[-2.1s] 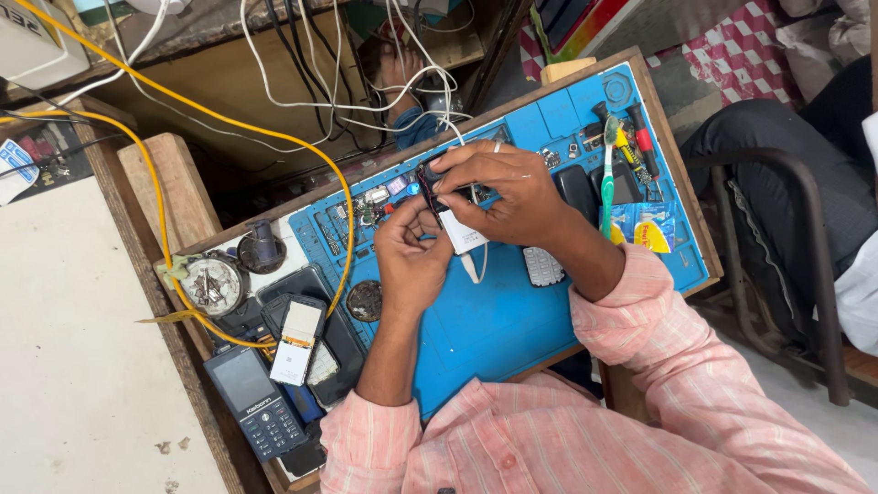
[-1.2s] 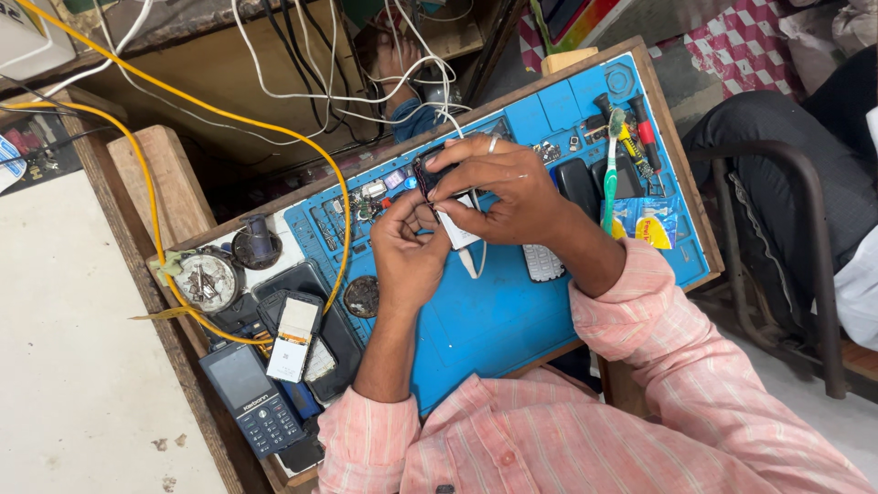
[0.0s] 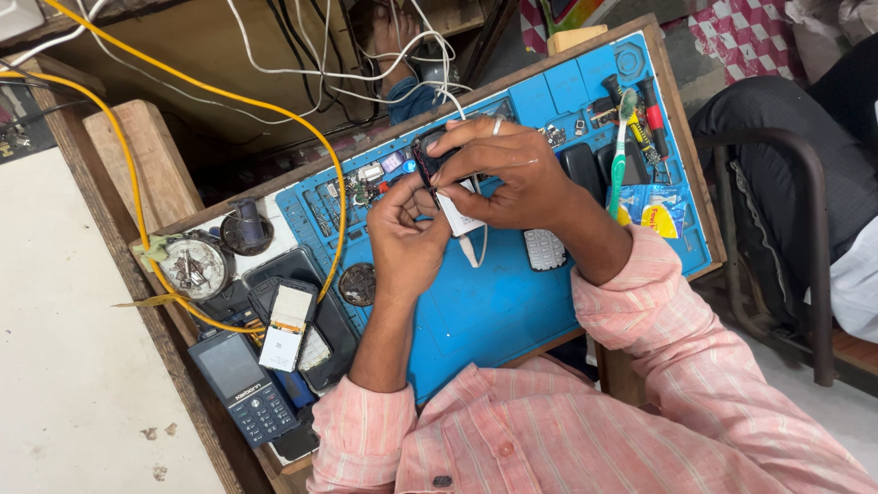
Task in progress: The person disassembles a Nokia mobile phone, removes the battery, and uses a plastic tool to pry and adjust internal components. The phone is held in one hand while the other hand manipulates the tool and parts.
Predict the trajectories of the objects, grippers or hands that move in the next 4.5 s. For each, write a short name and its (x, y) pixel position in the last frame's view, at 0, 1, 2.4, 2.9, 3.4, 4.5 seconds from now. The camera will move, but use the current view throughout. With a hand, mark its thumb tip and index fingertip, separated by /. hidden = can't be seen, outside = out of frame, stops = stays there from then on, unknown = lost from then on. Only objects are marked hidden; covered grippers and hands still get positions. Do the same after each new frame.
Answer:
metal tweezers: (487, 173) (492, 172) (492, 164) (491, 170) (505, 157) (470, 181)
right hand: (443, 192)/(444, 179) (443, 191)/(446, 179) (444, 187)/(443, 176) (444, 186)/(444, 179) (451, 174)/(453, 162) (458, 184)/(427, 185)

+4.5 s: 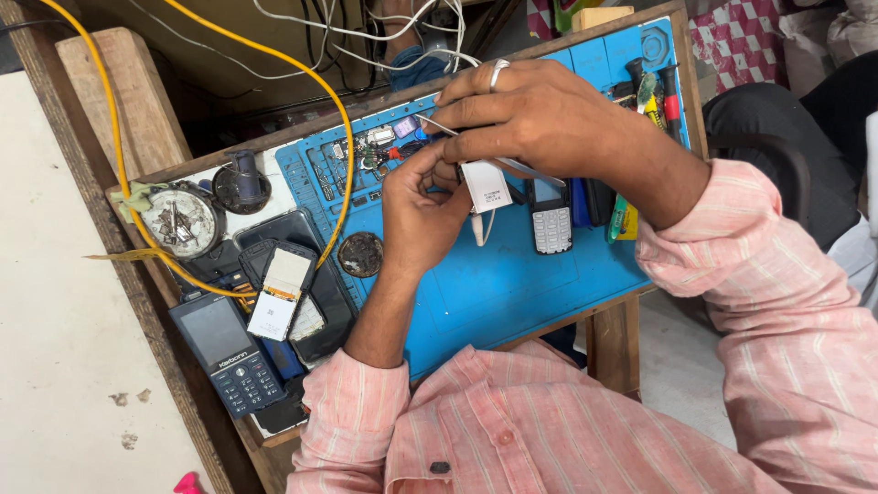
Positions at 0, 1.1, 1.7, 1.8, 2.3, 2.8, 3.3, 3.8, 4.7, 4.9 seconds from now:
metal tweezers: (494, 154) (520, 100) (552, 157) (554, 151) (542, 152) stops
right hand: (479, 156)/(449, 153) (478, 123)/(458, 98) (497, 163)/(505, 154) (493, 163)/(501, 154) (483, 166)/(492, 160) stops

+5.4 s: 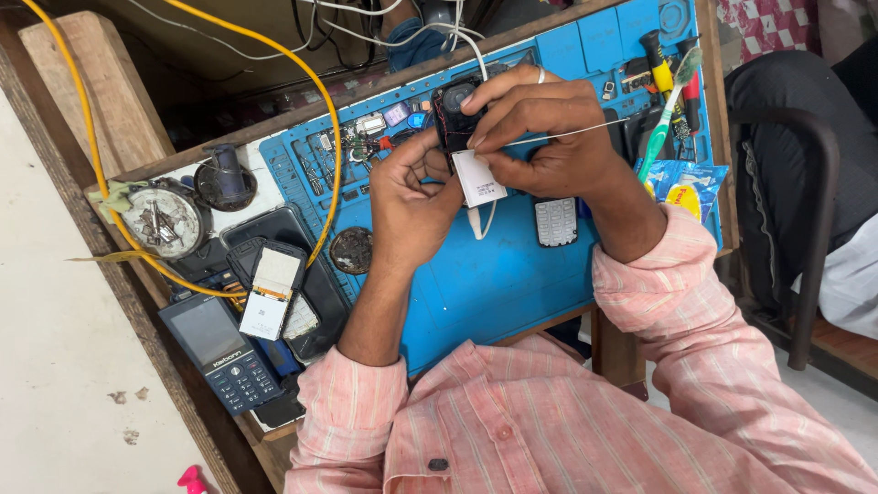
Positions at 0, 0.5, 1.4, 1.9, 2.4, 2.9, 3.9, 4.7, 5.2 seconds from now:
metal tweezers: (542, 137) (545, 137) (549, 132) (548, 134) (547, 130) (551, 134) (537, 155) (538, 148) (533, 137)
right hand: (478, 156)/(489, 148) (478, 157)/(490, 147) (479, 154)/(490, 146) (478, 155)/(489, 147) (481, 149)/(489, 140) (484, 152)/(490, 143) (467, 155)/(471, 153) (468, 150)/(475, 144) (469, 130)/(476, 124)

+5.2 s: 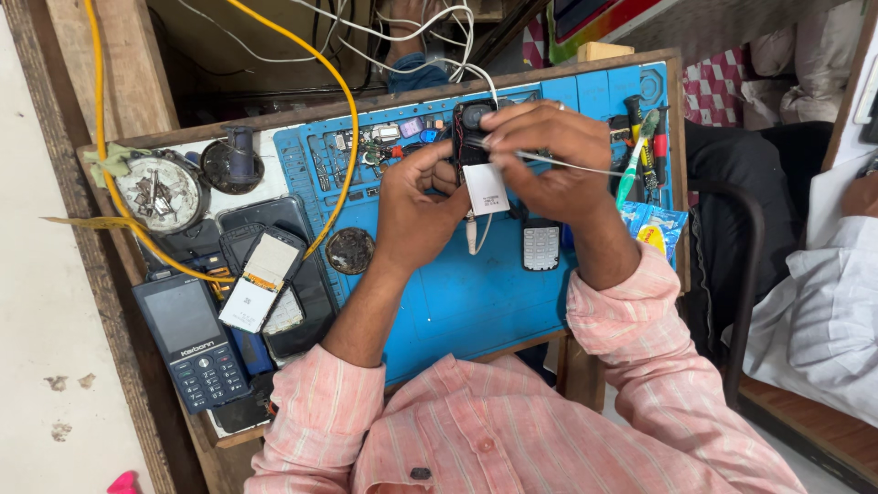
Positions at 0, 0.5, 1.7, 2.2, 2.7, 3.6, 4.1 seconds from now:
opened black phone with white battery: (481, 156) (482, 163) (477, 166) stops
metal tweezers: (546, 161) (521, 135) (512, 142) (513, 142) (518, 137) (517, 133) (517, 143)
left hand: (482, 184)/(476, 145) (476, 186)/(473, 152) (472, 192)/(470, 150) stops
right hand: (488, 148)/(497, 142) (462, 159)/(467, 99) (461, 149)/(460, 105) (462, 148)/(455, 108) (457, 145)/(452, 116) (469, 146)/(451, 111) (469, 166)/(463, 107)

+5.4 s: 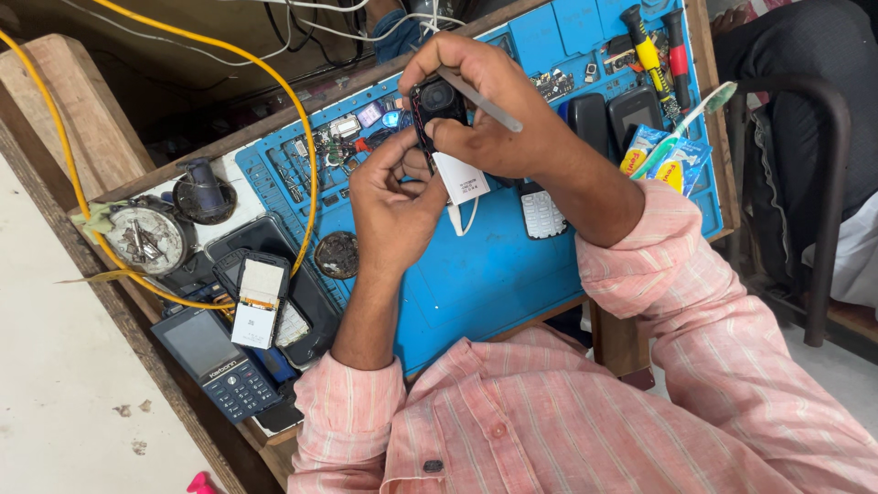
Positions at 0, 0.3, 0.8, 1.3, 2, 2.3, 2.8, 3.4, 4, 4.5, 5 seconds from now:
opened black phone with white battery: (449, 140) (449, 141) (449, 142) (448, 143) (445, 141) (432, 141) (438, 140) (433, 139) (417, 135) (422, 142) (429, 146)
metal tweezers: (479, 99) (481, 95) (487, 86) (489, 86) (487, 92) (522, 91) (502, 117) (513, 99) (484, 127) (507, 114) (505, 115)
left hand: (451, 169)/(438, 125) (452, 167)/(438, 125) (454, 166)/(438, 126) (453, 166)/(438, 129) (446, 166)/(435, 130) (440, 166)/(428, 129) (443, 167)/(429, 130) (436, 168)/(421, 128) (427, 159)/(408, 122) (435, 168)/(414, 127) (433, 174)/(413, 128)
right hand: (437, 129)/(413, 91) (433, 128)/(415, 94) (431, 123)/(409, 93) (428, 122)/(410, 94) (437, 112)/(412, 78) (462, 104)/(450, 59) (447, 136)/(441, 69) (453, 119)/(439, 82) (437, 115)/(424, 69) (458, 133)/(430, 93) (456, 137)/(429, 108)

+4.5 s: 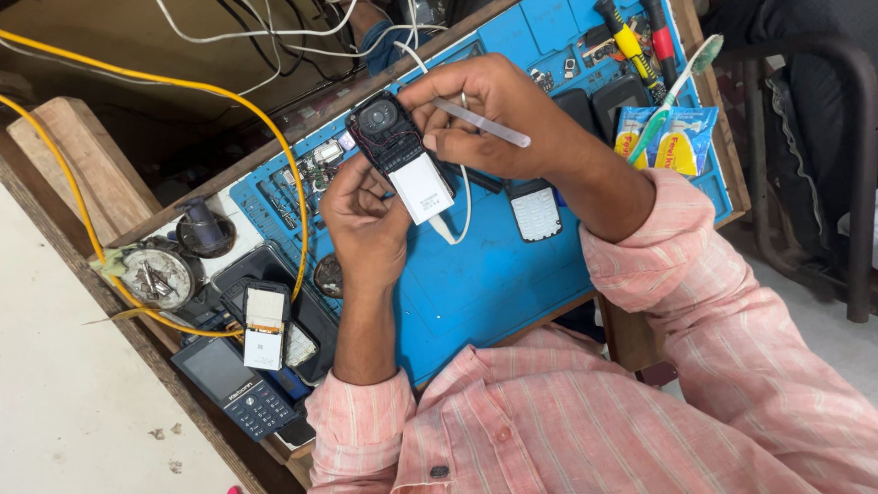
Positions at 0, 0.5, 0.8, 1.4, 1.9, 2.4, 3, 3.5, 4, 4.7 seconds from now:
right hand: (433, 145)/(401, 109) (432, 148)/(402, 124) (433, 150)/(404, 126) (434, 153)/(408, 130) (436, 151)/(402, 125) (434, 154)/(404, 127) (434, 155)/(412, 132) (438, 153)/(406, 131) (437, 146)/(404, 126) (436, 153)/(410, 134)

